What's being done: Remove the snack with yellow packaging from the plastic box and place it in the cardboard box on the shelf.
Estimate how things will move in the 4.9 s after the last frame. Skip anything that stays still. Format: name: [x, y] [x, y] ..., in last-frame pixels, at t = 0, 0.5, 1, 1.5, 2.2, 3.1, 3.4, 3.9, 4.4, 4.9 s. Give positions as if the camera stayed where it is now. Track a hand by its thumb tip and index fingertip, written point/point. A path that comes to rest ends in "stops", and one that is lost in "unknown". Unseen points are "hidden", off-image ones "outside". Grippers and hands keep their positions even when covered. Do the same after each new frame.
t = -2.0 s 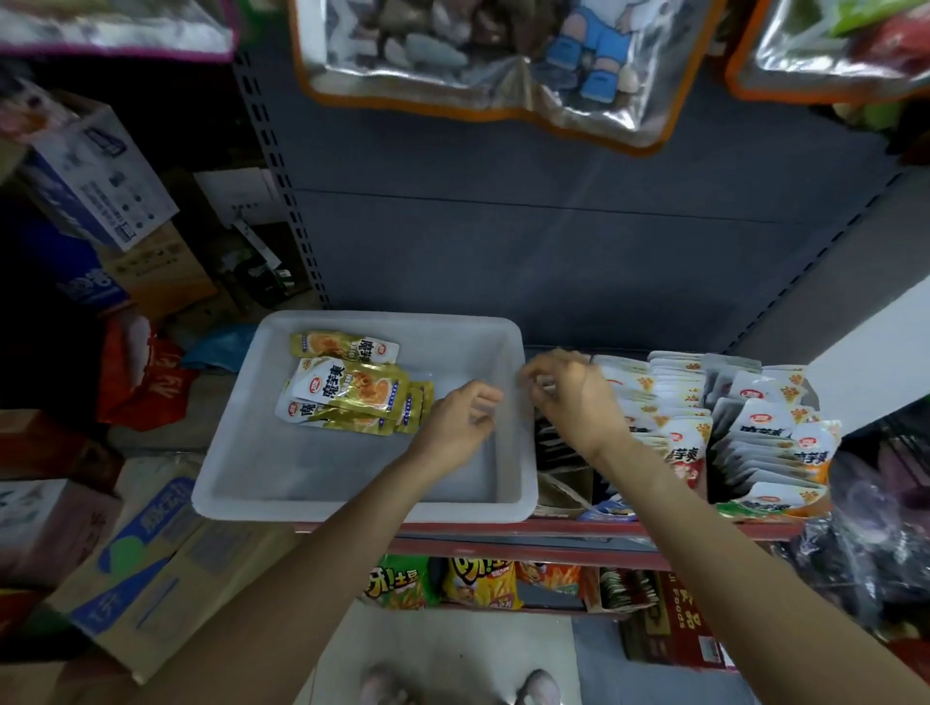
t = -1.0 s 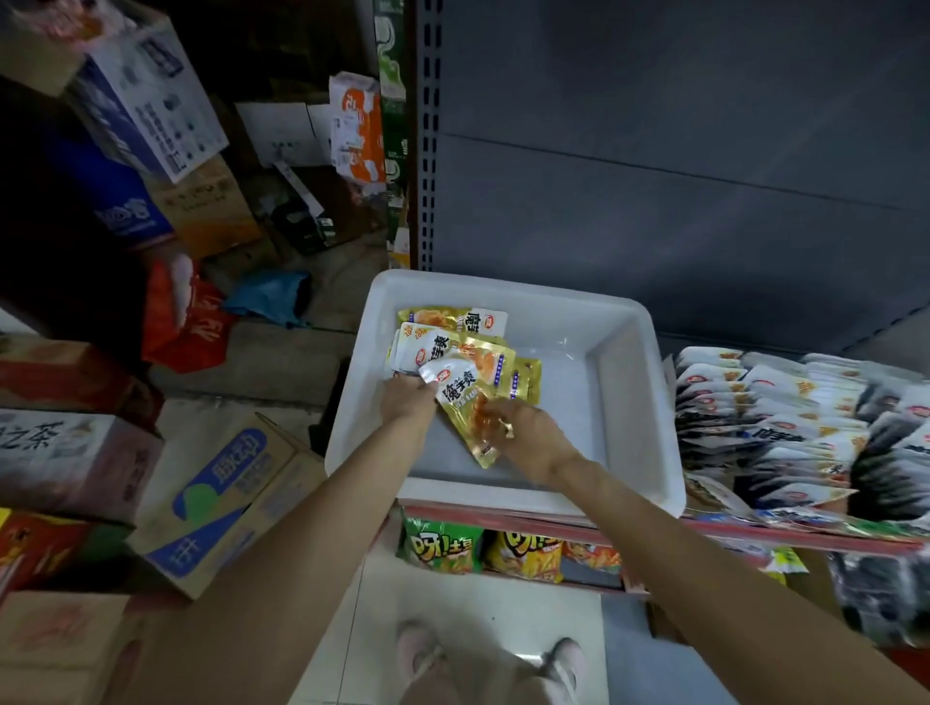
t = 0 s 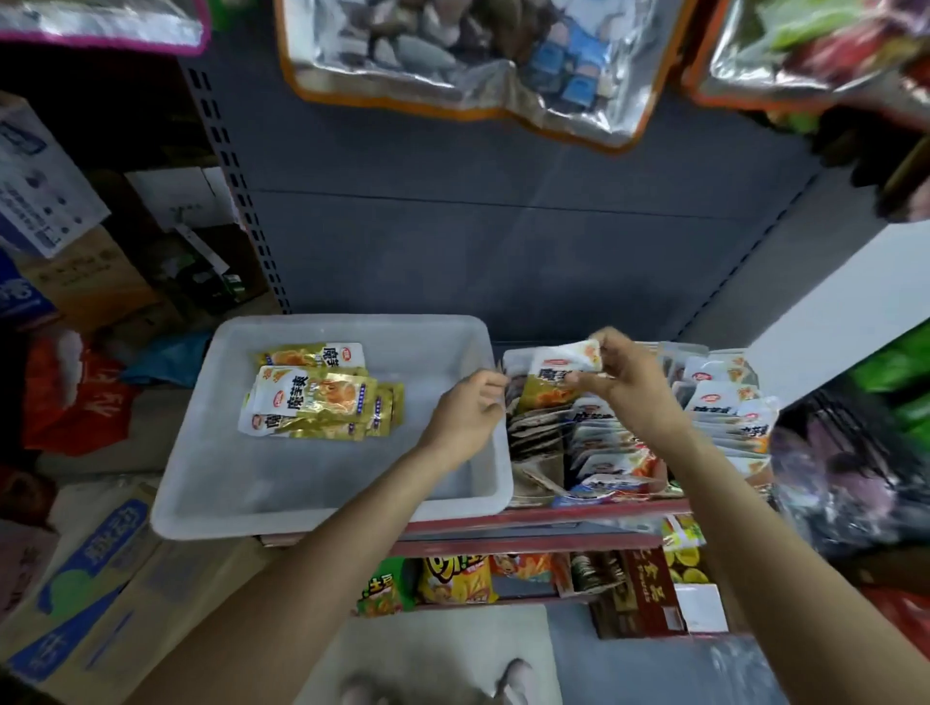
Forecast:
yellow snack packet: [311, 392] [311, 392] [311, 392] [305, 391] [351, 423] [542, 382] [538, 390] hidden hidden hidden
yellow snack packet: hidden hidden hidden hidden [308, 392] [308, 392] [308, 392] [308, 392] [326, 395] [344, 413]
left hand: [496, 403]/[506, 383] [511, 395]/[517, 390] [492, 403]/[492, 395] [310, 419]/[309, 422] [312, 405]/[303, 409] [510, 396]/[513, 388] [511, 395]/[521, 382] [458, 400]/[459, 394] [305, 427]/[274, 422] [313, 407]/[293, 417]
right hand: [567, 376]/[581, 365] [548, 385]/[550, 363] [536, 392]/[533, 388] [331, 432]/[343, 389] [357, 429]/[365, 393] [550, 379]/[554, 374] [542, 390]/[537, 377] [490, 406]/[482, 390] [322, 433]/[323, 382] [350, 465]/[342, 437]

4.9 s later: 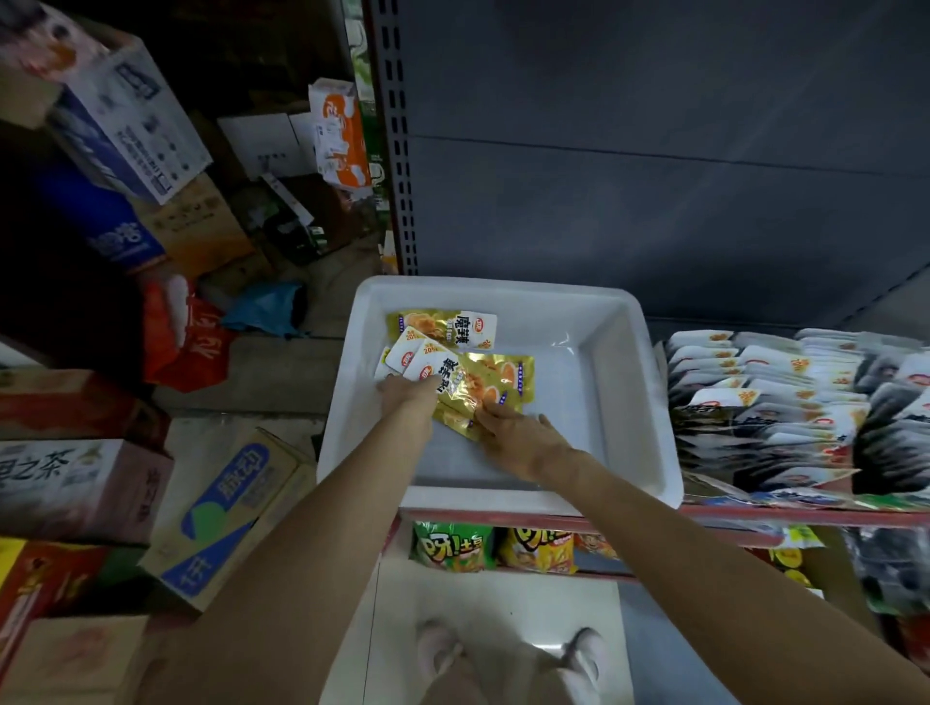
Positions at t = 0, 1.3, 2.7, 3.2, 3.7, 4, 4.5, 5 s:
yellow snack packet: [445, 376] [671, 362] hidden hidden hidden hidden hidden hidden
yellow snack packet: hidden [485, 375] [446, 370] [503, 385] [692, 344] [803, 342] [787, 375] [745, 388]
left hand: [444, 374]/[416, 381] [708, 357]/[712, 355] [425, 404]/[414, 400] [469, 364]/[466, 368] [626, 323]/[629, 321] [695, 345]/[701, 342] [724, 355]/[728, 348] [674, 379]/[691, 369]
right hand: [488, 439]/[474, 408] [752, 366]/[773, 380] [491, 440]/[482, 417] [530, 423]/[519, 409] [662, 342]/[663, 323] [754, 342]/[754, 326] [764, 354]/[757, 357] [733, 376]/[717, 374]

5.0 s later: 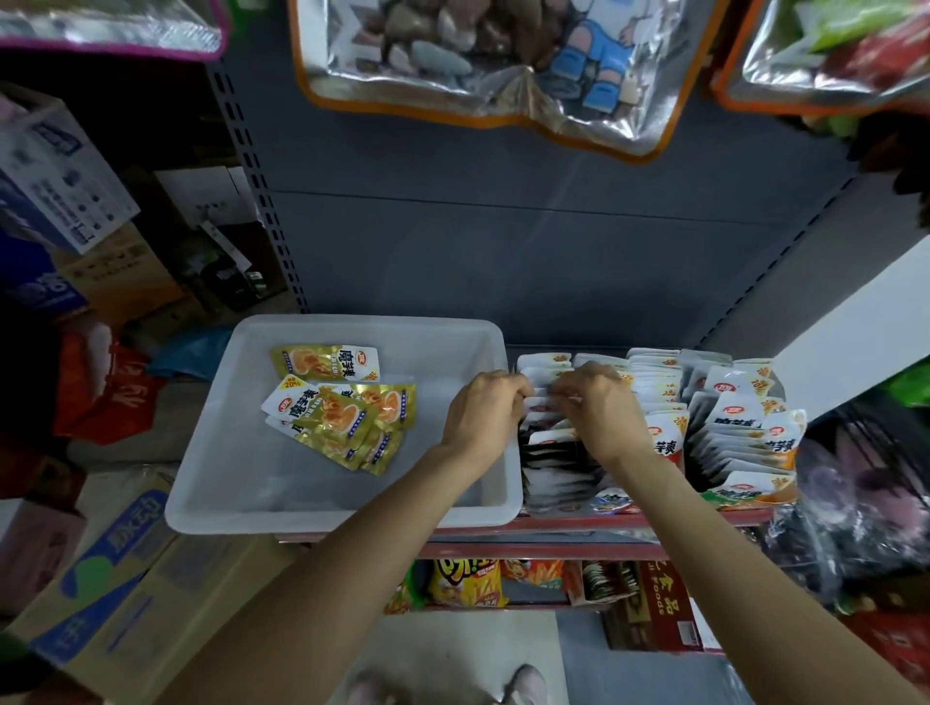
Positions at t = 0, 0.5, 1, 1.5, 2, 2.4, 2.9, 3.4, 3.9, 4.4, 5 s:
yellow snack packet: [318, 408] [318, 408] [322, 407] [416, 384] [560, 347] [557, 374] [545, 391] hidden hidden hidden hidden
yellow snack packet: hidden hidden hidden [320, 426] [320, 426] [320, 426] [320, 426] [330, 426] [351, 432] [407, 379] [558, 356]
left hand: [513, 398]/[530, 388] [362, 427]/[361, 416] [319, 431]/[315, 422] [383, 394]/[386, 400] [519, 352]/[521, 354] [544, 358]/[546, 353] [527, 386]/[529, 384] [329, 432]/[314, 431] [317, 431]/[308, 433] [359, 374]/[368, 375] [530, 357]/[527, 355]
right hand: [562, 392]/[553, 391] [406, 431]/[392, 412] [365, 470]/[351, 445] [420, 384]/[430, 358] [569, 349]/[573, 348] [582, 358]/[577, 353] [550, 395]/[536, 376] [363, 455]/[361, 424] [363, 463]/[353, 442] [410, 375]/[424, 334] [585, 357]/[594, 373]

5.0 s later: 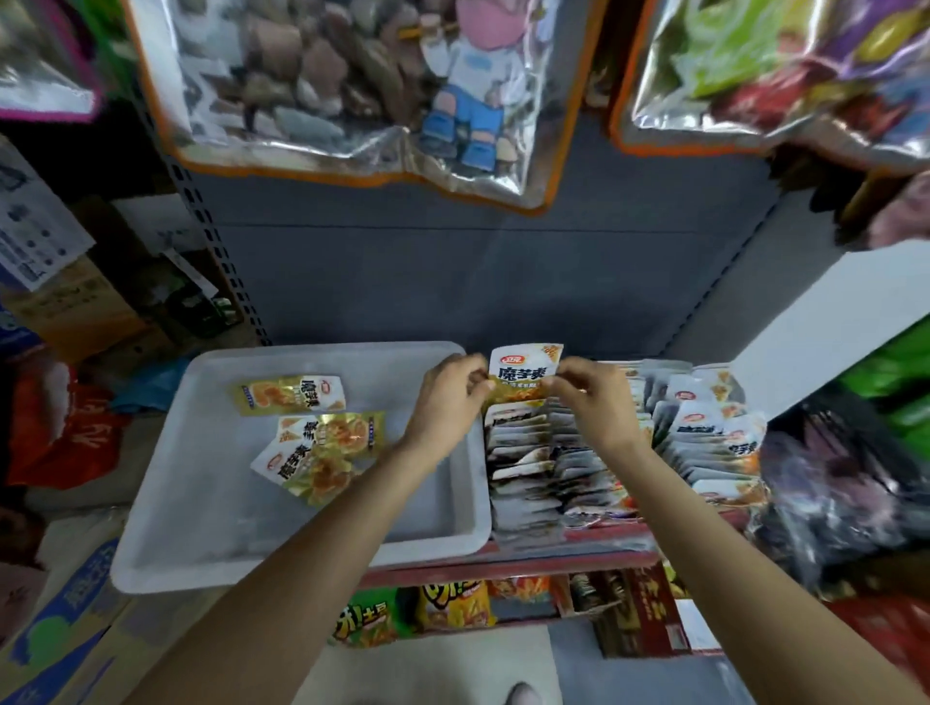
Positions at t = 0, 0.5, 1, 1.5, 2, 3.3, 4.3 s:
yellow snack packet: [523, 372] [512, 409] hidden hidden hidden hidden hidden
yellow snack packet: [307, 471] [307, 471] [280, 474] [262, 481] [363, 391] [510, 412] hidden
left hand: [489, 379]/[487, 377] [481, 396]/[498, 396] [324, 456]/[316, 452] [289, 476]/[286, 482] [392, 379]/[390, 385] [498, 400]/[507, 395] [281, 454]/[274, 460]
right hand: [544, 376]/[553, 392] [539, 401]/[529, 402] [386, 467]/[369, 450] [328, 508]/[324, 510] [439, 393]/[430, 387] [538, 391]/[530, 389] [336, 495]/[328, 460]

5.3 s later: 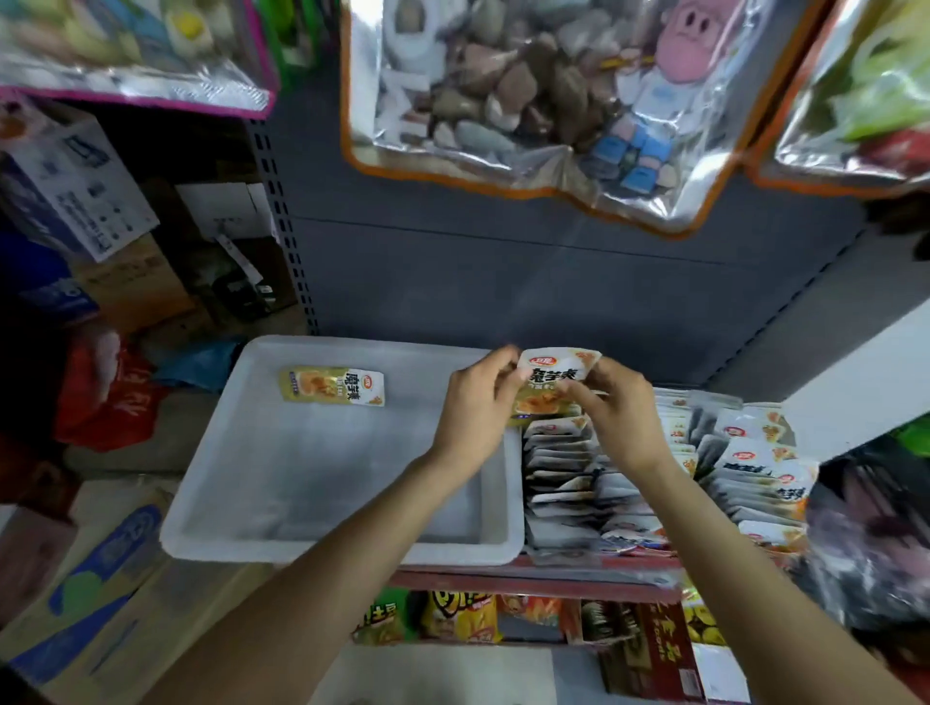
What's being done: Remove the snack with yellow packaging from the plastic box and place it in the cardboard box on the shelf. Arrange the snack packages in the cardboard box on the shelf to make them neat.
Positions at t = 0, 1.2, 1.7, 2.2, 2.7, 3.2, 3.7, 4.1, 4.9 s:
yellow snack packet: [333, 385] [333, 385] [326, 400] [449, 409] [590, 384] [546, 409] [545, 410] hidden hidden
left hand: [522, 367]/[512, 381] [327, 413]/[303, 389] [330, 412]/[304, 388] [440, 428]/[431, 418] [548, 452]/[533, 412] [544, 455]/[524, 400] [551, 457]/[534, 387] [564, 444]/[551, 389] [553, 447]/[555, 413]
right hand: [559, 380]/[557, 376] [368, 428]/[395, 395] [364, 397]/[367, 399] [460, 391]/[471, 407] [614, 366]/[627, 387] [558, 404]/[554, 410] [569, 410]/[554, 415] [605, 415]/[565, 373] [560, 405]/[553, 394]

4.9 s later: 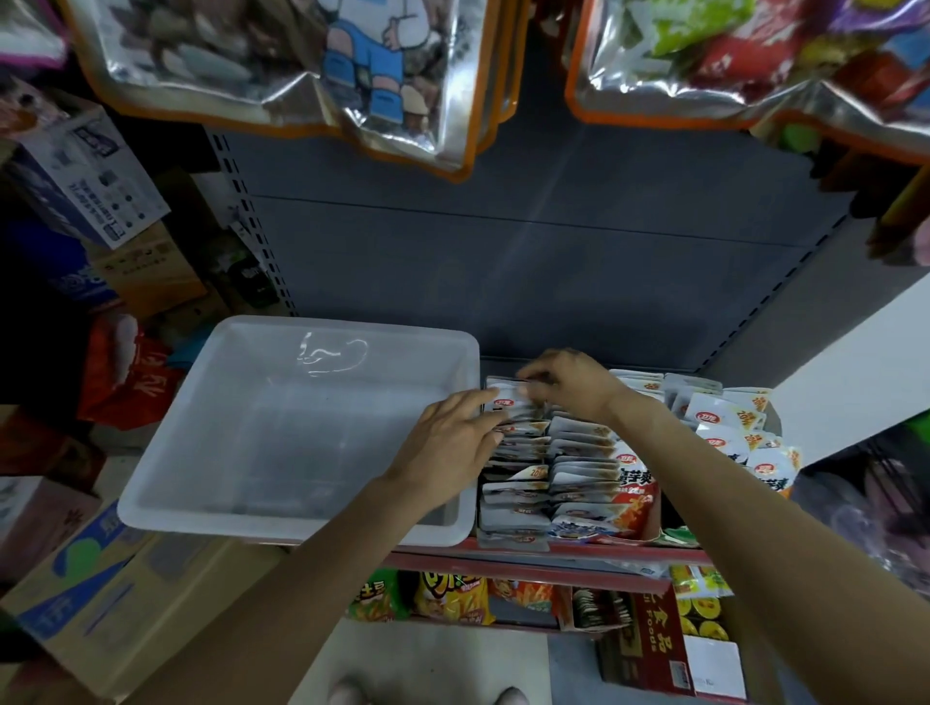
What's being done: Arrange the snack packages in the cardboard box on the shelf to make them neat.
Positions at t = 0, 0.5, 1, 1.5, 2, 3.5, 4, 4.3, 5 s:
left hand: [505, 428]/[513, 394] [499, 436]/[502, 391] [533, 438]/[504, 364] [507, 432]/[519, 391] [517, 439]/[523, 387] [500, 530]/[531, 449] [506, 495]/[490, 409] [500, 426]/[474, 391] [533, 419]/[523, 369]
right hand: [520, 386]/[517, 376] [528, 390]/[517, 390] [552, 402]/[519, 358] [553, 408]/[538, 384] [533, 436]/[530, 382] [543, 447]/[527, 400] [539, 495]/[525, 427] [526, 511]/[529, 418] [560, 472]/[577, 395]

